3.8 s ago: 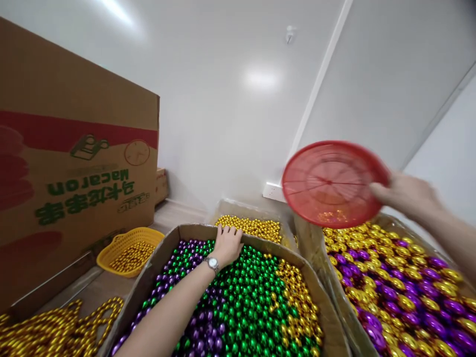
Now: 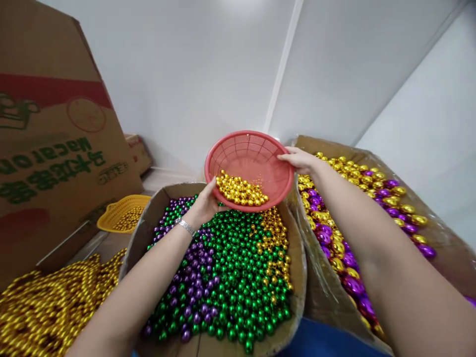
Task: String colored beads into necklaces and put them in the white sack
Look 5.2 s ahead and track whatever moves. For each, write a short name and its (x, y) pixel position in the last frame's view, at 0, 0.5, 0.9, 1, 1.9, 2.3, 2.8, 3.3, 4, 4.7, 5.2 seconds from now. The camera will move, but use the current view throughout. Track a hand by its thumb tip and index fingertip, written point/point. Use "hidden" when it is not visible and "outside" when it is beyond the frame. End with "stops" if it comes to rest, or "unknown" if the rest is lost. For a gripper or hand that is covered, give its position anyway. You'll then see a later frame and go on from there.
red plastic basket: (249, 172) (252, 207) (258, 223) (259, 225) (303, 221) (303, 198) outside outside (426, 239) (426, 244) (425, 248)
scoop of small gold beads: (241, 190) (251, 229) (268, 256) (268, 260) (285, 289) stops
left hand: (216, 177)/(228, 178) (249, 251)/(237, 227) (264, 285)/(234, 242) (265, 291)/(237, 244) (280, 327)/(275, 277) (287, 343)/(285, 292) (280, 336)/(287, 306) outside outside outside outside
right hand: (275, 157)/(271, 154) (270, 173)/(262, 166) (278, 187)/(270, 178) (280, 188)/(271, 179) (329, 183)/(321, 169) (353, 174)/(345, 164) outside unknown

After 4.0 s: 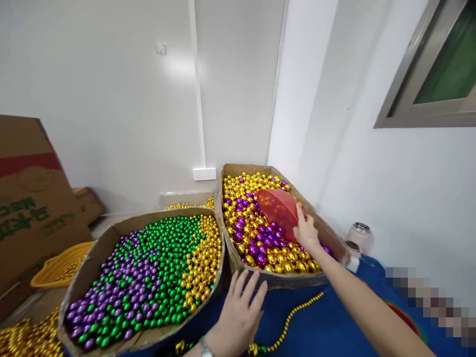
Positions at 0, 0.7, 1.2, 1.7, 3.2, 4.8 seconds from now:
red plastic basket: (280, 211) (283, 215) (285, 217) (280, 222) hidden (214, 211)
scoop of large gold and purple beads: hidden hidden (267, 226) (264, 232) hidden (205, 225)
left hand: (256, 305)/(268, 283) (256, 301)/(265, 279) (258, 304)/(265, 281) (260, 297)/(266, 273) (259, 251)/(263, 244) (195, 295)/(201, 270)

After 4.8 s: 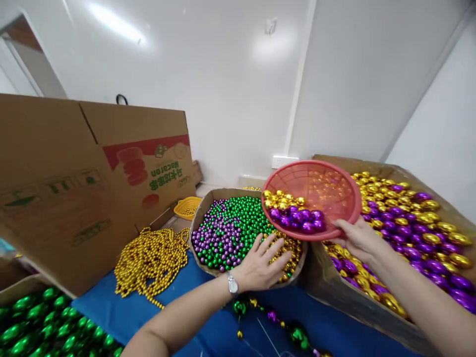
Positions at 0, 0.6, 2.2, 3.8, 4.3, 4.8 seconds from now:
red plastic basket: (311, 200) (275, 201) (420, 258) stops
scoop of large gold and purple beads: (293, 212) (260, 224) (259, 231) stops
long needle with white thread: hidden hidden (284, 339) outside (320, 345) (333, 331)
left hand: (281, 273)/(290, 253) (265, 265)/(272, 242) (263, 288)/(270, 272) outside/(274, 349) (248, 343)/(252, 337) (250, 287)/(259, 274)
right hand: (329, 221)/(329, 207) (294, 214)/(298, 191) unknown

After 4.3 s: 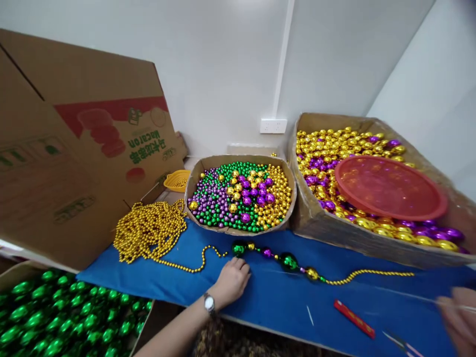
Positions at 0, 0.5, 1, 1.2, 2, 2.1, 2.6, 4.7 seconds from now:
long needle with white thread: (309, 257) (319, 247) (274, 251) (273, 251) (266, 274) (265, 276) (267, 273) hidden
large purple bead: (246, 217) (246, 219) (249, 228) (244, 233) (241, 248) (241, 247) (244, 248) hidden
left hand: (250, 275)/(252, 270) (248, 232)/(255, 221) (246, 219)/(250, 217) (244, 228)/(246, 220) (239, 238)/(242, 237) (236, 235)/(243, 235) (239, 238)/(246, 237) (256, 229)/(260, 231)

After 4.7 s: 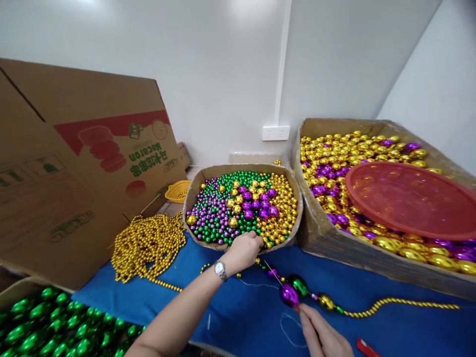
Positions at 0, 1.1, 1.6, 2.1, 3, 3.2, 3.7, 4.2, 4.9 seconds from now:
large purple bead: hidden (285, 290) (287, 288) (281, 293) (281, 295) (282, 296) (279, 297) (288, 298) (279, 299)
small green bead: hidden (265, 263) (276, 273) (270, 278) (271, 281) (272, 282) (269, 283) (281, 284) (270, 284)
large gold bead: (233, 222) (233, 222) (244, 238) (247, 255) (257, 266) (259, 268) (256, 266) (274, 268) (259, 269)
left hand: (258, 247)/(263, 249) (261, 254)/(264, 244) (247, 237)/(249, 228) (252, 256)/(252, 246) (267, 275)/(259, 256) (269, 278)/(259, 258) (267, 277)/(259, 258) (245, 239)/(248, 227) (250, 252)/(249, 246)

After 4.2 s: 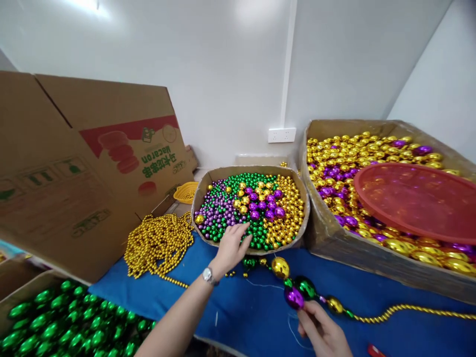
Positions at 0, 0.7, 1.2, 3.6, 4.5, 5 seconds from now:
long needle with white thread: (289, 284) (277, 284) (277, 286) (272, 283) (277, 288) (264, 296)
large purple bead: (295, 297) (286, 299) (287, 301) (272, 312) stops
small green bead: (288, 284) (277, 284) (277, 286) (276, 297) stops
large gold bead: (280, 268) (266, 268) (266, 271) hidden (297, 342) (297, 342)
large green bead: hidden hidden hidden (118, 287) (248, 269) (239, 259)
left hand: (252, 239)/(254, 227) (257, 251)/(256, 245) (259, 254)/(258, 249) (145, 271)/(147, 259) (249, 274)/(253, 251) (235, 254)/(240, 246)
right hand: (298, 307)/(296, 316) (295, 314)/(289, 310) (297, 316)/(292, 313) (287, 317)/(275, 299) (305, 328)/(291, 307) (299, 337)/(283, 318)

